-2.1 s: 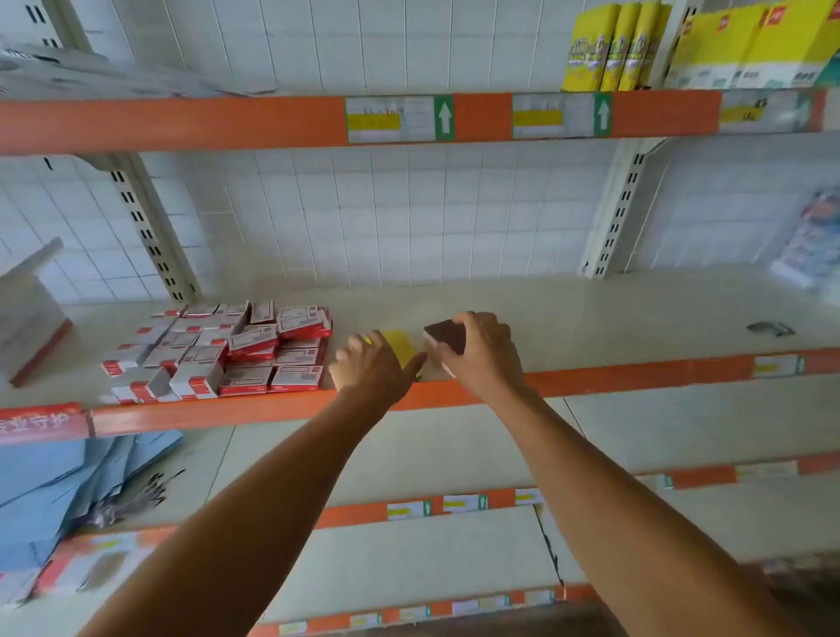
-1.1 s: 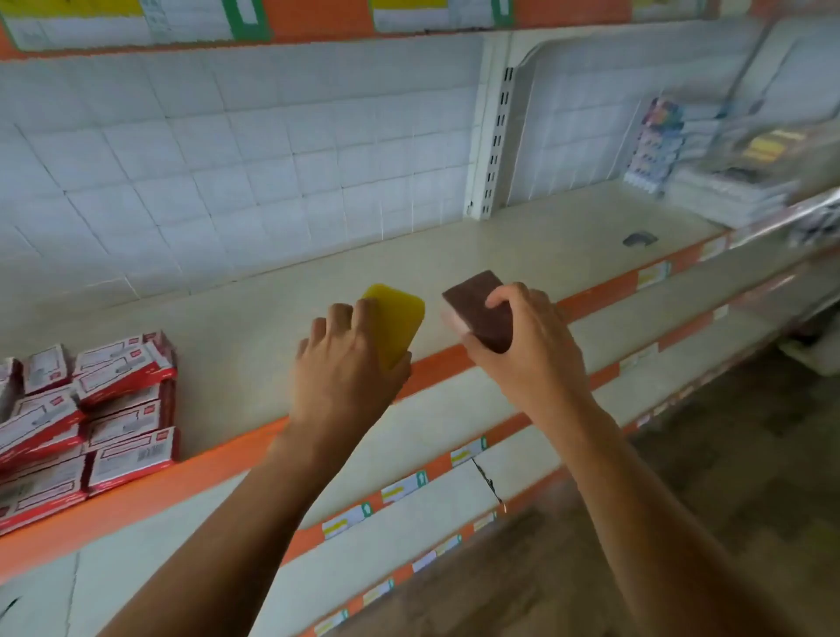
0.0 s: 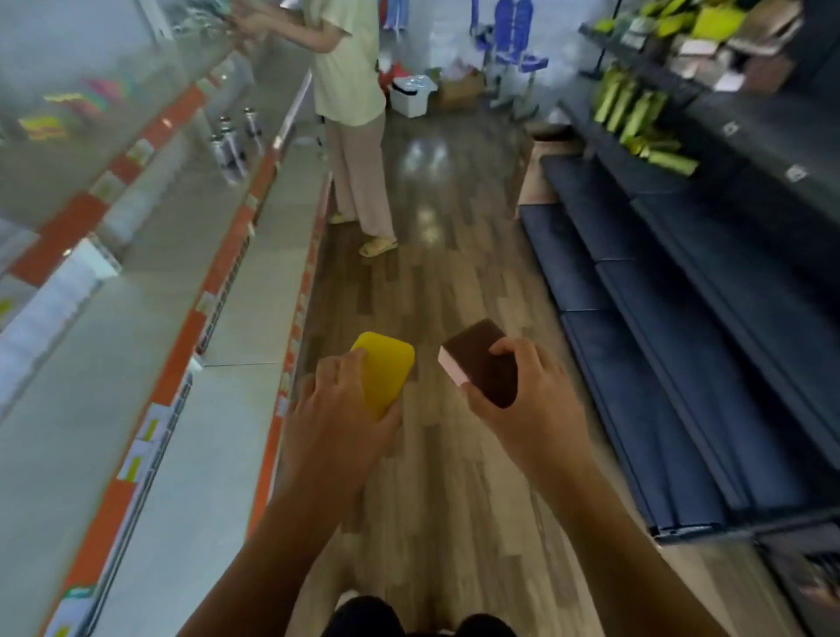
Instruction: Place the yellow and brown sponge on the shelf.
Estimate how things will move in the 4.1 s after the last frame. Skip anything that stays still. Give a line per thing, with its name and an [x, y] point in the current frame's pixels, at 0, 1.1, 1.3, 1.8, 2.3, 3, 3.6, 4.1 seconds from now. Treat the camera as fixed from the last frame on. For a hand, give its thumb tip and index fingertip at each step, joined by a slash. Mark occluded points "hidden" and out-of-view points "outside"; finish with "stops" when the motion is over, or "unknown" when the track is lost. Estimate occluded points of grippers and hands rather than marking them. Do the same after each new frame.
yellow sponge: [381, 369] [456, 198] [475, 173] [484, 154] [479, 122] [498, 88] [539, 78] [604, 102]
pink sponge with brown backing: [479, 363] [520, 173] [538, 149] [542, 128] [525, 93] [542, 69] [570, 58] [619, 78]
left hand: [420, 389]/[364, 353] [469, 185]/[451, 162] [492, 161]/[473, 139] [500, 139]/[483, 121] [490, 105]/[477, 91] [512, 72]/[500, 59] [543, 60]/[541, 47] [593, 80]/[608, 68]
right hand: [462, 388]/[493, 343] [507, 182]/[529, 168] [527, 158]/[547, 143] [533, 135]/[549, 123] [517, 98]/[532, 90] [536, 75]/[548, 67] [562, 61]/[577, 57] [610, 79]/[628, 78]

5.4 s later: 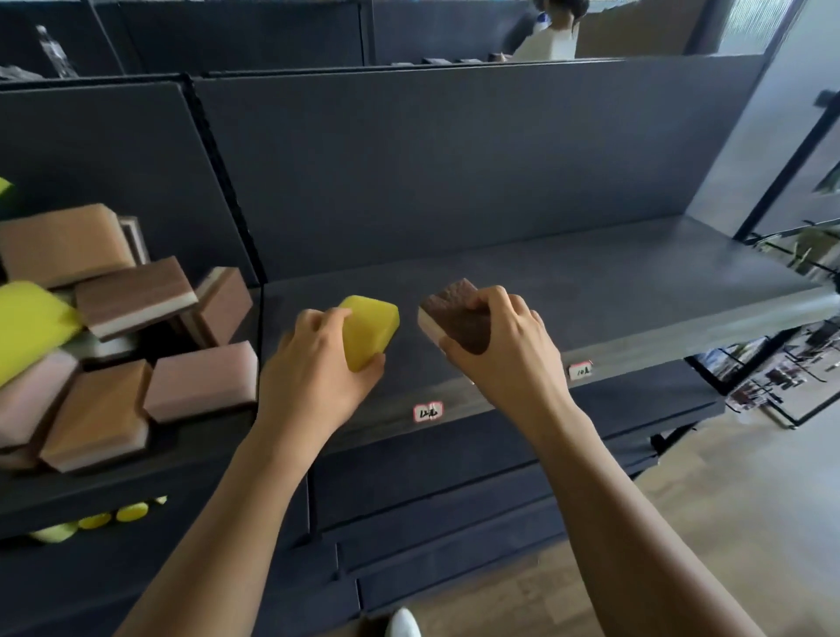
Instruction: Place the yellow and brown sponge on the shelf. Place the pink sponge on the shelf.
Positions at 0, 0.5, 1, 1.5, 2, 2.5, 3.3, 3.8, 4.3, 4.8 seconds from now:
pink sponge with brown backing: [455, 318] [452, 289] [474, 302] [495, 295] [499, 296] [491, 298] [497, 286] [499, 258] [482, 253] [485, 250]
left hand: [384, 354]/[346, 308] [388, 341]/[361, 305] [453, 335]/[439, 267] [478, 336]/[467, 271] [478, 336]/[465, 268] [475, 333]/[451, 268] [489, 315]/[469, 263] [490, 281]/[469, 228] [477, 279]/[459, 239] [472, 271]/[470, 252]
right hand: [442, 334]/[477, 306] [441, 300]/[464, 277] [481, 327]/[468, 288] [518, 312]/[511, 273] [523, 290]/[518, 267] [513, 318]/[504, 274] [506, 306]/[497, 268] [506, 277]/[495, 248] [491, 265]/[480, 240] [502, 262]/[490, 241]

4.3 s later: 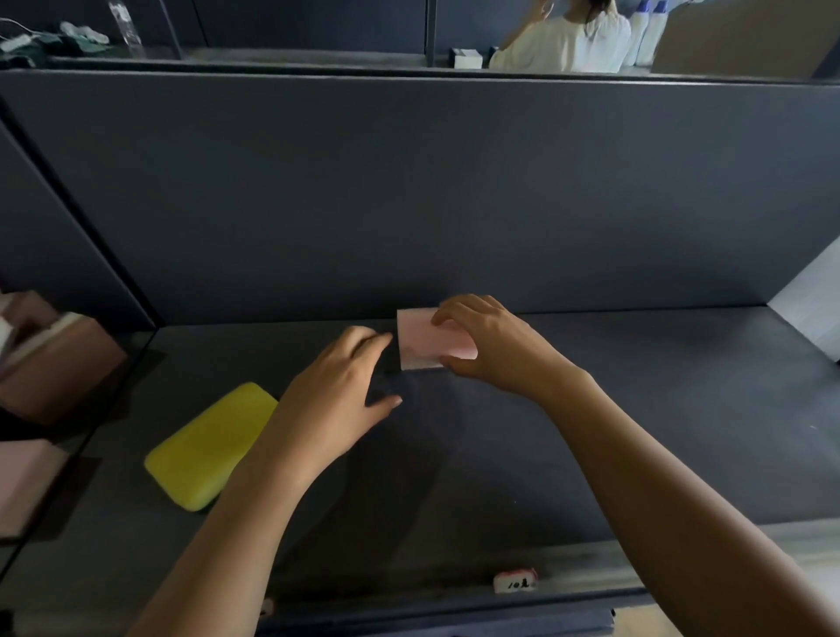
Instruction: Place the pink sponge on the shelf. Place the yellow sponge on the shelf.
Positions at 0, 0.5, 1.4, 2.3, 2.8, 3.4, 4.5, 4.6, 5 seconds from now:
yellow sponge: [211, 445] [211, 445] [211, 445] [233, 432] [242, 427] [261, 426] [512, 332] [529, 327] [531, 344]
pink sponge with brown backing: [434, 338] [438, 336] [434, 323] stops
left hand: [402, 388]/[391, 322] [408, 366]/[414, 336] [396, 335]/[407, 330] [231, 479]/[203, 428] [232, 472]/[207, 428] [244, 474]/[238, 394] [476, 369]/[485, 290] [470, 355]/[470, 294] [466, 349]/[467, 313]
right hand: [442, 358]/[435, 318] [460, 355]/[452, 321] [459, 336]/[450, 314] [285, 448]/[278, 408] [266, 446]/[262, 395] [278, 452]/[267, 386] [514, 366]/[507, 312] [533, 357]/[524, 307] [531, 368]/[520, 320]

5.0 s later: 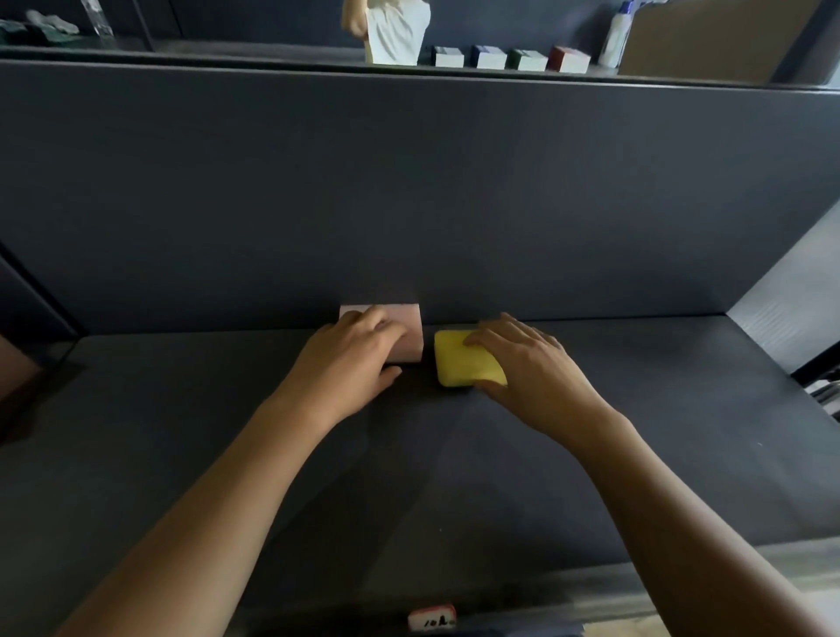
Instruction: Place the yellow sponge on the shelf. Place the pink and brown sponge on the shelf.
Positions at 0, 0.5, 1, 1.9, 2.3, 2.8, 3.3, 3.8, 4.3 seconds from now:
yellow sponge: [472, 359] [466, 350] [452, 334] [475, 331] stops
pink sponge: outside outside outside outside outside outside outside [57, 432] [291, 388]
brown sponge with white layer: outside outside outside outside outside outside outside outside [110, 399]
left hand: [403, 364]/[407, 325] [400, 369]/[408, 325] [404, 366]/[416, 317] [221, 448]/[206, 413] outside outside outside outside [94, 470]/[94, 387]
right hand: [474, 383]/[465, 331] [469, 369]/[451, 333] [457, 350]/[434, 319] [260, 389]/[238, 349] outside outside outside outside [235, 445]/[236, 366]

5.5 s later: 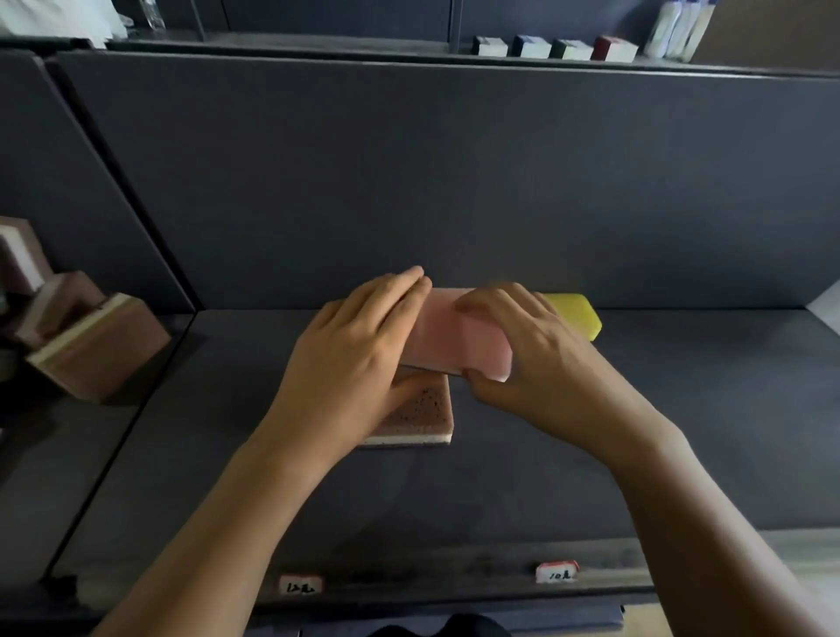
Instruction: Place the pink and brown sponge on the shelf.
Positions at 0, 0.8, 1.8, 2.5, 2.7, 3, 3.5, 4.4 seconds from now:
pink sponge: [454, 334] [386, 308] [393, 326] [404, 314] [403, 315] [396, 312] stops
brown sponge with white layer: [411, 411] [411, 411] [411, 411] [411, 411] [411, 411] [411, 411] [398, 414] [379, 400]
left hand: [430, 370]/[417, 280] [374, 336]/[383, 273] [382, 344]/[391, 299] [393, 328]/[409, 301] [397, 328]/[411, 299] [386, 340]/[396, 302] [386, 447]/[380, 373] [341, 435]/[352, 357]
right hand: [466, 375]/[460, 306] [462, 334]/[446, 281] [471, 328]/[444, 308] [472, 329]/[444, 308] [471, 331]/[443, 308] [465, 348]/[449, 313] [421, 451]/[410, 373] [400, 427]/[406, 378]

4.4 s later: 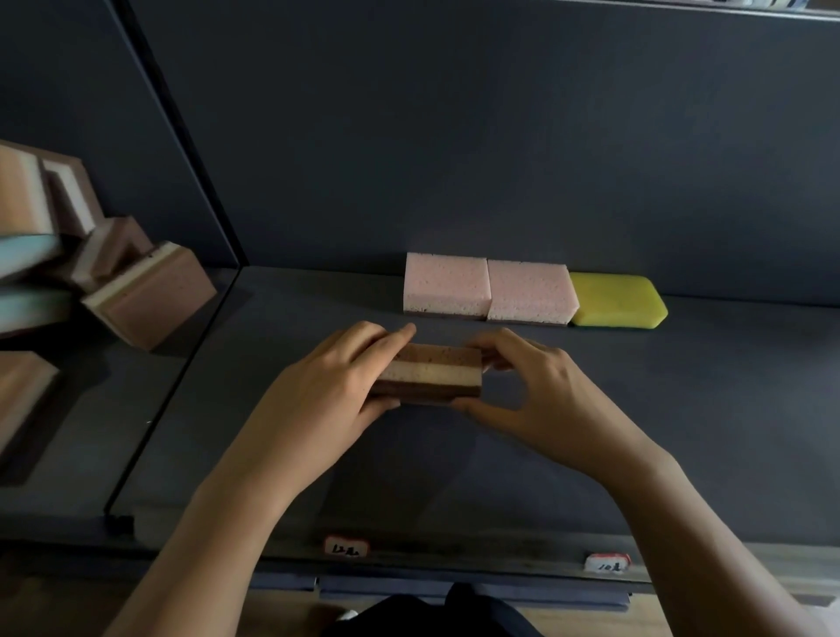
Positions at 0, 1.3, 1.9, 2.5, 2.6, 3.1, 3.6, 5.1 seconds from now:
brown sponge with white layer: [428, 373] [371, 341] [396, 355] [378, 355] [368, 350] [345, 335] [347, 321] [360, 268]
left hand: [390, 406]/[407, 327] [359, 385]/[362, 309] [373, 386]/[372, 330] [373, 397]/[370, 319] [363, 390]/[363, 316] [337, 365]/[344, 294] [345, 349]/[365, 309] [421, 304]/[415, 262]
right hand: [457, 404]/[463, 353] [427, 301]/[432, 277] [402, 371]/[420, 330] [387, 394]/[396, 334] [387, 380]/[392, 312] [447, 313]/[422, 283] [465, 315]/[424, 286] [495, 294]/[502, 258]

